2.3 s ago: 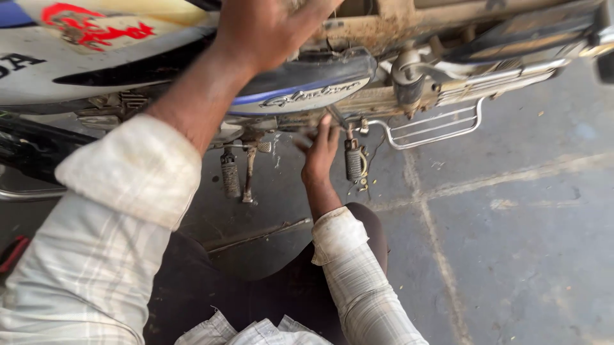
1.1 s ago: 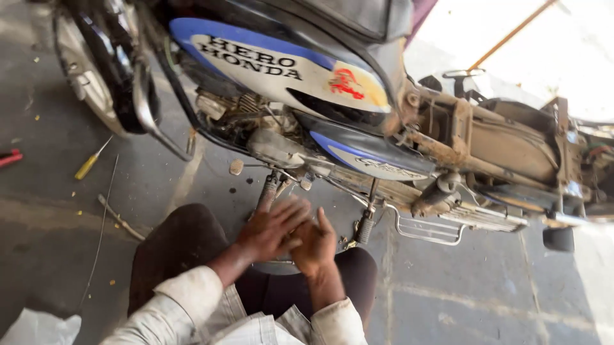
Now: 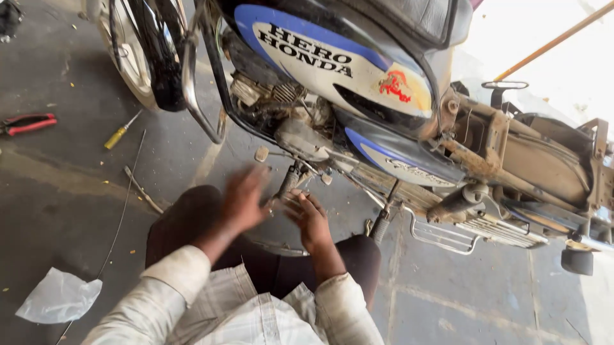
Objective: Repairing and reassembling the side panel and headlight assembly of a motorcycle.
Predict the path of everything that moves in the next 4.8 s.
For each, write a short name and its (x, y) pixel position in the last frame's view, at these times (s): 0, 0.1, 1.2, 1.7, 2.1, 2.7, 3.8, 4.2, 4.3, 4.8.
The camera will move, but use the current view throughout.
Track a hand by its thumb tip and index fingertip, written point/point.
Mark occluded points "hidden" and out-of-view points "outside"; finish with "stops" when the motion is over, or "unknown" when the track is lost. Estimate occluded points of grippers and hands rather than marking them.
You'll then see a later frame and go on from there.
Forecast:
left hand: (282, 207)/(278, 176) (260, 157)/(248, 136) (216, 77)/(184, 38) (207, 75)/(183, 37) (212, 76)/(187, 41) (212, 76)/(195, 53) (202, 72)/(194, 62) (206, 76)/(201, 67) (205, 76)/(200, 67) (203, 78)/(198, 74)
right hand: (310, 194)/(292, 197) (303, 179)/(295, 179) (303, 108)/(304, 99) (318, 101)/(307, 99) (312, 101)/(309, 105) (304, 100)/(291, 104) (319, 95)/(323, 92) (331, 82)/(327, 76) (332, 78)/(326, 71) (333, 80)/(324, 76)

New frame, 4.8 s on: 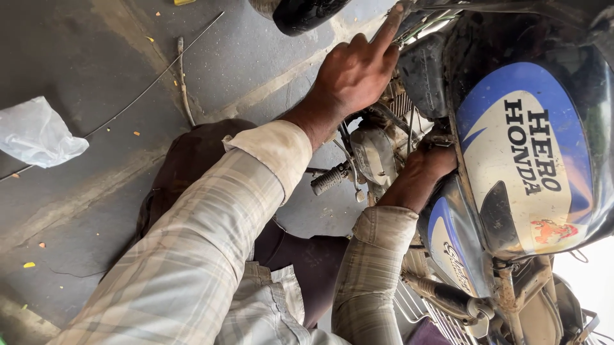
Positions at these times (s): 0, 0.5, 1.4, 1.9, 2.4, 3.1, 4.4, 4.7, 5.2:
left hand: (380, 53)/(379, 46) (384, 52)/(383, 45) (385, 61)/(385, 48) (357, 176)/(352, 137) (333, 228)/(341, 204) (395, 306)/(422, 285) outside/(135, 340) outside outside
right hand: (464, 136)/(458, 125) (446, 155)/(436, 145) (319, 189)/(318, 190) (317, 195)/(305, 195) (376, 256)/(365, 231) (388, 250)/(376, 225) outside outside outside

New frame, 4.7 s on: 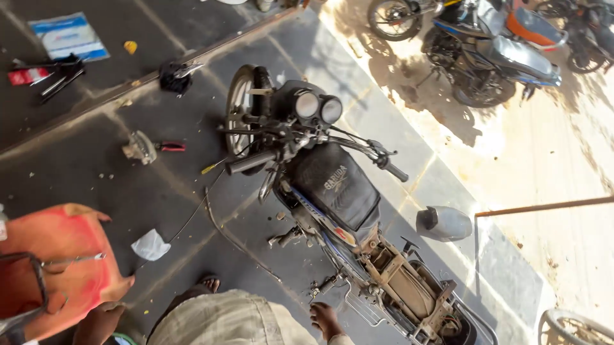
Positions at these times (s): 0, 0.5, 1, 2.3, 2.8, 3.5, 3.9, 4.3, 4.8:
left hand: (130, 300)/(124, 298) (134, 299)/(130, 304) (128, 266)/(131, 253) (64, 106)/(62, 113) (78, 62)/(76, 66) outside outside outside outside
right hand: (303, 314)/(300, 312) (306, 206)/(308, 201) (217, 111)/(222, 96) (265, 137)/(278, 129) unknown

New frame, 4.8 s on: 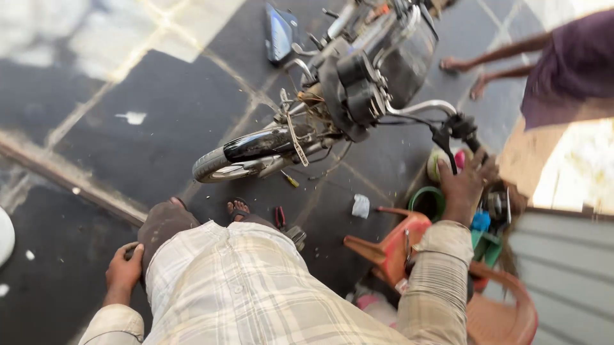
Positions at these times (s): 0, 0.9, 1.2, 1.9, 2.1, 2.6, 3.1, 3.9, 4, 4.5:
dusty headlight assembly: (296, 238) (296, 238) (296, 238) (296, 238) (296, 238) (296, 238) (296, 238) (302, 239) (300, 240) (279, 248)
round rubber dust cap: (303, 248) (303, 248) (303, 248) (303, 248) (303, 248) (303, 248) (303, 248) (307, 247) (303, 250) (277, 260)
left hand: (145, 247)/(139, 246) (117, 66)/(111, 60) (197, 134)/(199, 126) (224, 166)/(230, 146) (228, 166)/(236, 146) (231, 172)/(241, 152) (227, 164)/(235, 144) (226, 163)/(235, 144) (224, 162)/(233, 143) (229, 167)/(237, 147)
right hand: (433, 167)/(461, 156) (170, 261)/(174, 272) (173, 239)/(176, 244) (223, 197)/(228, 199) (244, 201)/(250, 204) (260, 218)/(263, 219) (261, 206)/(264, 205) (289, 237)/(304, 253) (287, 237)/(299, 251) (275, 241)/(274, 254)

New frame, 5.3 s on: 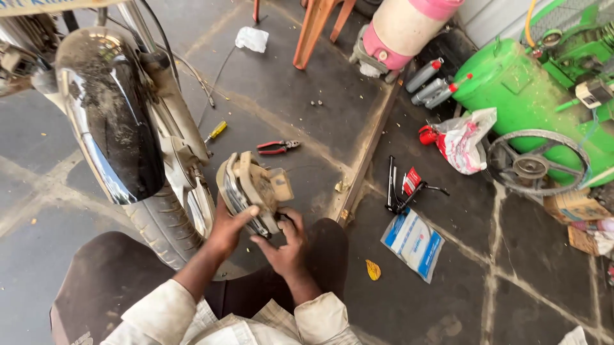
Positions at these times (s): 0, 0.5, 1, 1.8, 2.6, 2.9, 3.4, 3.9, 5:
dusty headlight assembly: (249, 194) (246, 215) (253, 213) (267, 215) (268, 217) (272, 219) (272, 220) (281, 223) (284, 222)
round rubber dust cap: (280, 185) (274, 210) (283, 213) (285, 199) (287, 203) (289, 205) (288, 203) (295, 211) (295, 205)
left hand: (256, 214)/(234, 183) (262, 244)/(232, 197) (264, 238)/(238, 195) (242, 201)/(258, 204) (239, 201)/(252, 206) (244, 201)/(258, 207) (244, 200)/(257, 209) (247, 203)/(265, 215) (245, 200)/(264, 210)
right hand: (260, 229)/(284, 218) (268, 201)/(270, 190) (293, 196)/(280, 198) (278, 217)/(291, 192) (277, 222)/(292, 188) (283, 220)/(298, 188) (287, 216)/(296, 188) (283, 232)/(298, 194) (285, 223)/(303, 203)

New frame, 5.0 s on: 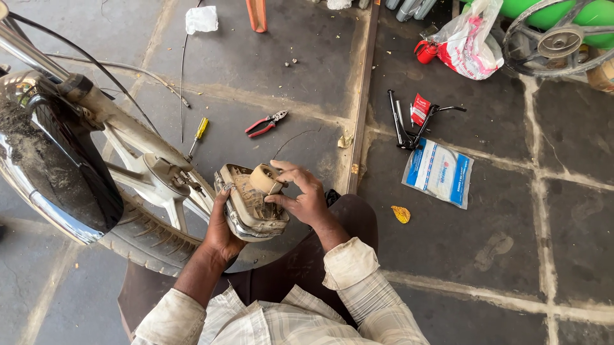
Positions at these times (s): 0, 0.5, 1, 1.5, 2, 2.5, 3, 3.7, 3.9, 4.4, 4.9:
round rubber dust cap: (266, 179) (268, 179) (270, 177) (275, 181) (281, 192) (286, 189) (282, 185) (312, 174) (310, 161) stops
left hand: (224, 189)/(254, 191) (226, 191)/(253, 194) (230, 190)/(253, 191) (234, 194)/(251, 198) (248, 206)/(239, 195) (265, 216)/(232, 182) (258, 210)/(229, 185) (229, 206)/(242, 196) (220, 205)/(243, 197) (223, 202)/(248, 196) (224, 201)/(248, 195)
right hand: (266, 200)/(279, 173) (275, 195)/(288, 193) (289, 179)/(298, 183) (295, 174)/(302, 175) (279, 196)/(276, 174) (283, 206)/(275, 183) (278, 200)/(274, 179) (301, 173)/(306, 160) (306, 163)/(324, 142) (286, 192)/(280, 181) (283, 205)/(277, 183)

